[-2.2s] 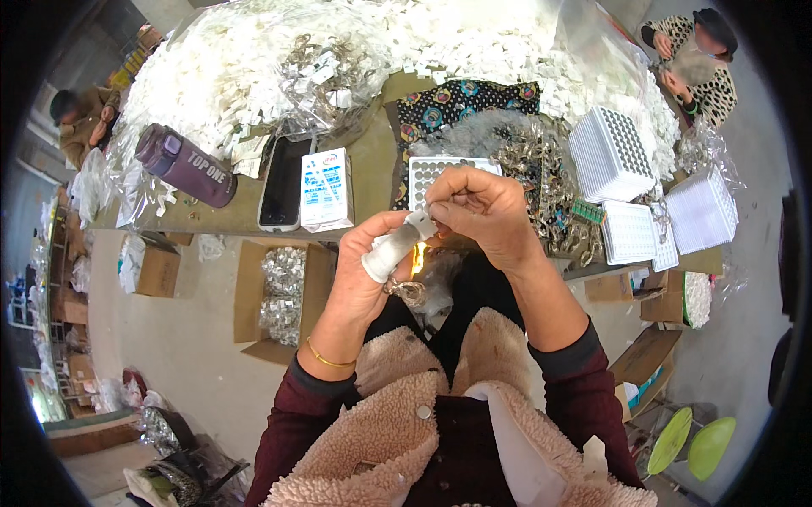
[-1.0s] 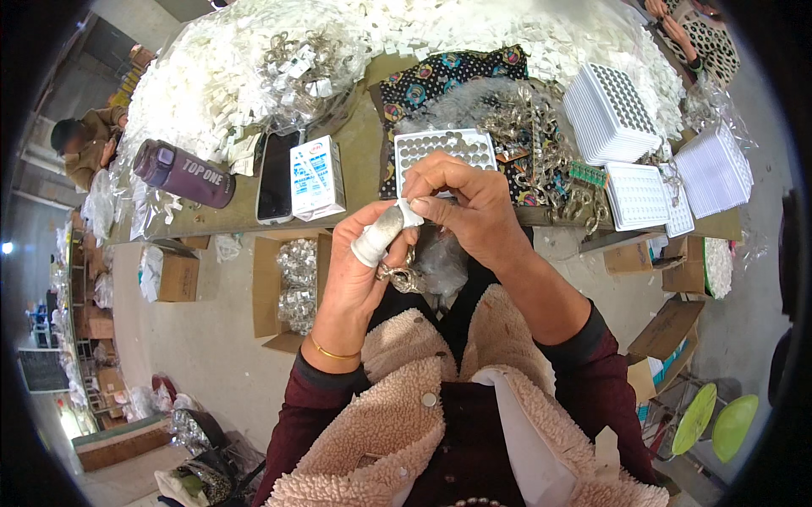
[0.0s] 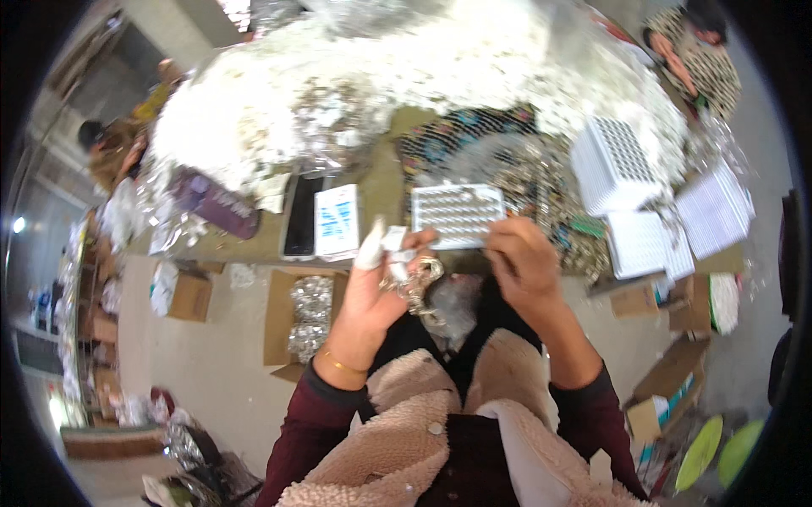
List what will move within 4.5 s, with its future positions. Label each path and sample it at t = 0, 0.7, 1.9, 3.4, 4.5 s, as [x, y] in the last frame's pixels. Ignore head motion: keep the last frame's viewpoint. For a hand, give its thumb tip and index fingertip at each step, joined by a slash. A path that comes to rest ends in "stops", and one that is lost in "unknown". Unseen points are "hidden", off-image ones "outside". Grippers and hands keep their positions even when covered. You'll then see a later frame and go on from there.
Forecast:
green circuit board strip with LED wire coils: [587, 227] [587, 227] hidden [562, 247] [496, 283]
left hand: [371, 219]/[404, 242] [315, 97]/[323, 89] [440, 63]/[445, 43] [388, 111]/[390, 101] [454, 273]/[466, 265]
right hand: [492, 249]/[495, 246] [600, 237]/[601, 228] [557, 255]/[575, 227] [557, 256]/[557, 239] [487, 292]/[482, 270]

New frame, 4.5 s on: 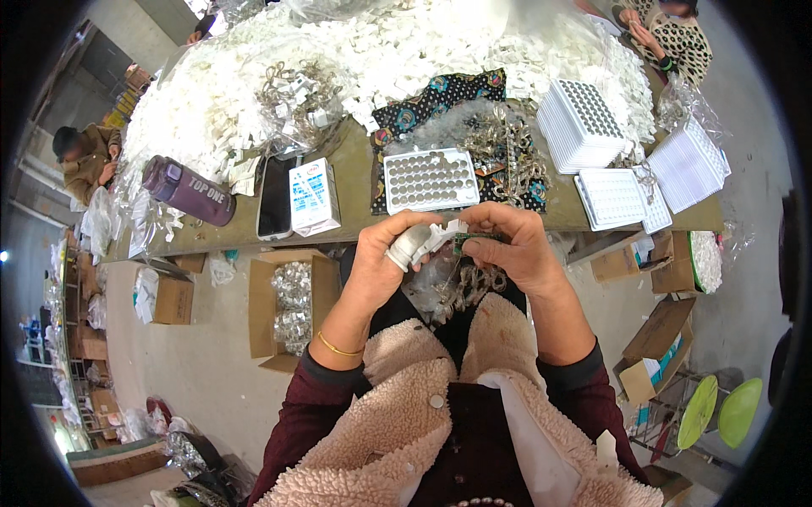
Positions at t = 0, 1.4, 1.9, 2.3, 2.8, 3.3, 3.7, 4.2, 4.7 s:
white hinged plastic battery case: [440, 234] [392, 229] [413, 246] [364, 260] [371, 258] [392, 240] [404, 243] [410, 244] [411, 245]
white hinged plastic battery case: hidden [362, 247] [374, 264] [330, 269] [334, 269] [354, 254] [367, 251] [375, 249] [376, 249]
green circuit board strip with LED wire coils: [472, 238] [459, 231] [454, 229] [452, 222] [446, 222] [438, 249] [443, 248] stops
left hand: [429, 231]/[441, 224] [389, 241]/[402, 238] [415, 272]/[414, 254] [377, 282]/[376, 254] [375, 279]/[382, 252] [391, 257]/[390, 248] [406, 259]/[403, 249] [404, 263]/[405, 252] [412, 259]/[411, 250]
right hand: [464, 248]/[457, 226] [467, 229]/[452, 219] [442, 233]/[439, 212] [443, 222]/[431, 210] [435, 226]/[425, 213] [427, 256]/[420, 244] [428, 259]/[423, 247] [436, 258]/[429, 252] [430, 263]/[427, 249]

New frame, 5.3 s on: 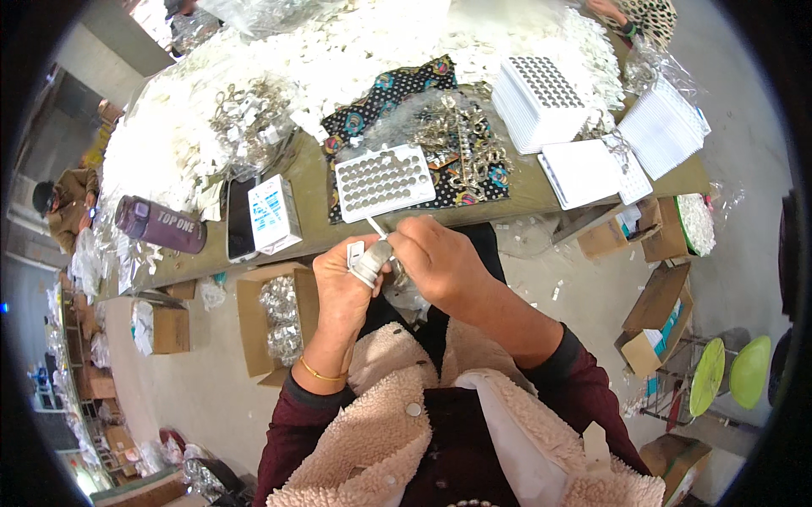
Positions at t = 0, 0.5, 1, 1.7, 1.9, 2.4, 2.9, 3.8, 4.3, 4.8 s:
white hinged plastic battery case: [379, 233] [367, 225] [373, 230] [356, 239] [359, 244] [358, 236] [355, 241] [372, 238] [376, 238] [379, 228]
white hinged plastic battery case: [355, 252] [337, 243] [345, 255] [335, 263] [343, 269] [332, 253] [336, 269] [340, 262] [357, 270] [354, 257]
green circuit board strip with LED wire coils: [468, 198] [508, 166] [503, 155] [515, 162] stops
left hand: [383, 246]/[386, 242] [360, 237]/[381, 224] [374, 243]/[386, 228] [368, 244]/[366, 227] [373, 243]/[362, 226] [353, 241]/[369, 229] [371, 245]/[360, 229] [366, 246]/[376, 236] [379, 259]/[384, 240] [382, 241]/[393, 239]
right hand: [402, 263]/[399, 245] [505, 165]/[506, 153] [500, 159]/[501, 141] [393, 253]/[397, 255] [391, 258]/[397, 252] [394, 250]/[396, 249] [391, 243]/[399, 243] [383, 265]/[387, 246] [388, 261]/[387, 253] [430, 177]/[427, 172]

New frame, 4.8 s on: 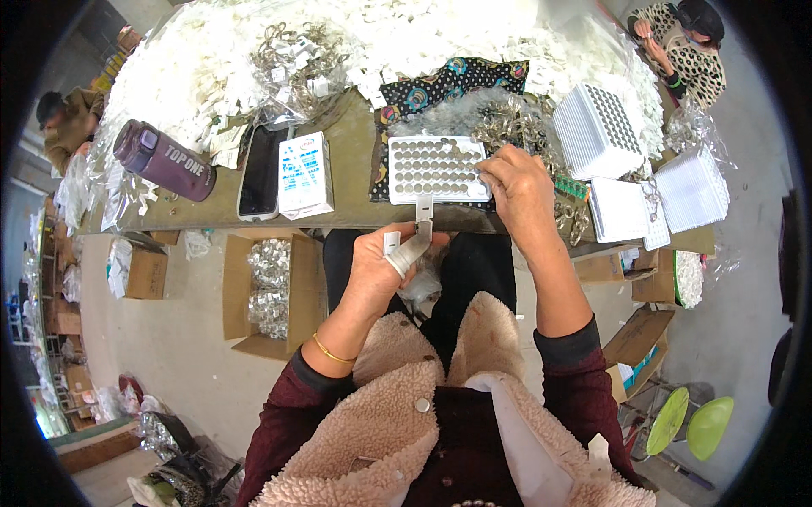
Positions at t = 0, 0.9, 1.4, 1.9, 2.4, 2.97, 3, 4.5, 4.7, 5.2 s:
white hinged plastic battery case: [425, 217] [426, 203] [436, 205] [434, 217] [432, 214] [432, 220] [432, 221] [432, 238] [437, 243] [448, 245]
white hinged plastic battery case: [391, 242] [394, 230] [400, 232] [403, 242] [404, 237] [406, 242] [406, 242] hidden hidden [420, 247]
left hand: [427, 233]/[434, 232] [428, 223]/[435, 222] [432, 227]/[439, 220] [434, 238]/[438, 234] [434, 229]/[438, 226] [436, 239]/[440, 229] [437, 239]/[439, 229] [413, 234]/[428, 238] [418, 243]/[434, 252] [434, 242]/[443, 249]
right hand: [485, 177]/[485, 171] [481, 177]/[478, 169] [446, 216]/[448, 205] [444, 235]/[441, 229] [475, 192]/[478, 186] [447, 224]/[447, 218] [447, 224]/[446, 218] [437, 253]/[444, 225] [442, 256]/[449, 232] [472, 241]/[478, 225]

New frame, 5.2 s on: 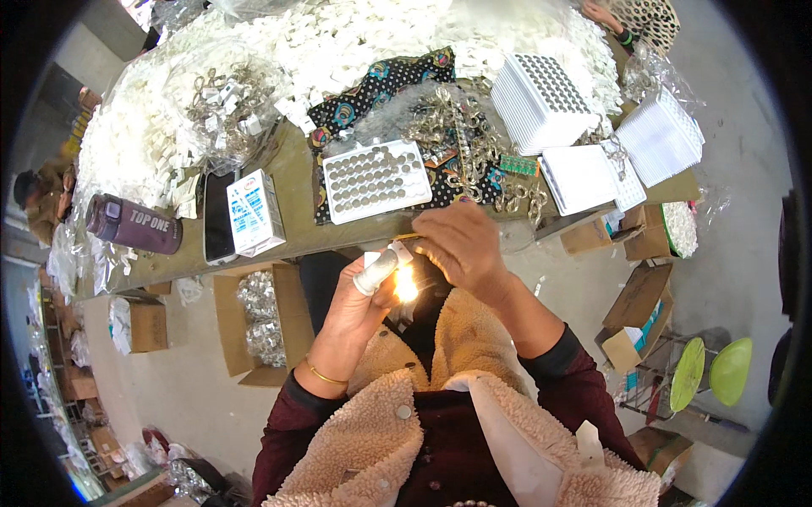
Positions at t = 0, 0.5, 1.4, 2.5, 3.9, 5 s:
white hinged plastic battery case: [400, 252] [382, 245] [370, 243] [335, 152] [328, 166] [334, 167]
white hinged plastic battery case: [372, 260] [355, 252] [342, 251] [305, 174] hidden hidden
left hand: [384, 253]/[397, 257] [366, 246]/[385, 255] [356, 247]/[374, 252] [321, 159]/[333, 144] [305, 169]/[333, 169] [320, 172]/[338, 174]
right hand: [419, 245]/[421, 227] [387, 133]/[391, 132] [376, 124]/[381, 119] [356, 125]/[363, 124] [339, 154]/[339, 151] [354, 163]/[355, 156]

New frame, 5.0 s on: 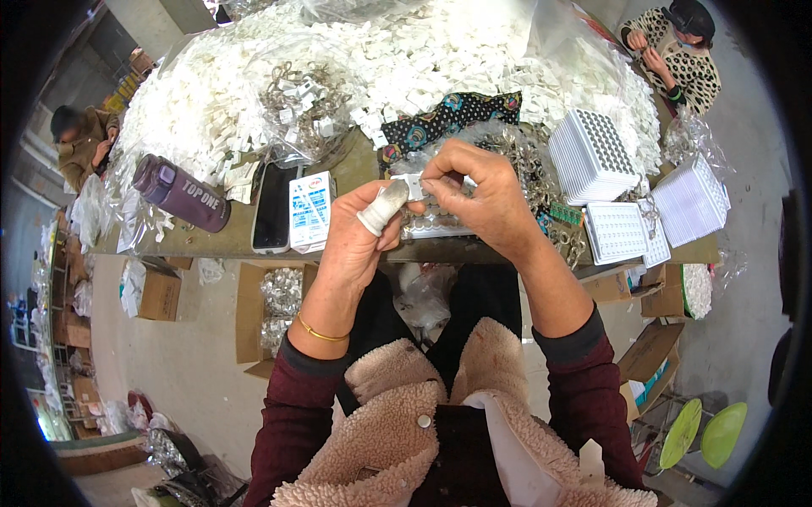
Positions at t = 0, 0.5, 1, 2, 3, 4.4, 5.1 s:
white hinged plastic battery case: [411, 186] [410, 189] [402, 184] [472, 304] hidden hidden hidden
white hinged plastic battery case: hidden [381, 198] [419, 230] [487, 290] [475, 233] [454, 232] [459, 233]
green circuit board strip with LED wire coils: [565, 214] [565, 214] [565, 214] [565, 214] [514, 254] [485, 256] [485, 259]
left hand: [397, 188]/[412, 193] [406, 194]/[412, 189] [422, 219]/[417, 209] [463, 290]/[481, 308] [475, 258]/[478, 244] [454, 260]/[454, 248] [455, 262]/[455, 249]
right hand: [431, 186]/[433, 181] [436, 177]/[435, 175] [413, 216]/[418, 208] [496, 283]/[496, 280] [512, 260]/[511, 239] [485, 261]/[484, 249] [484, 265]/[480, 250]

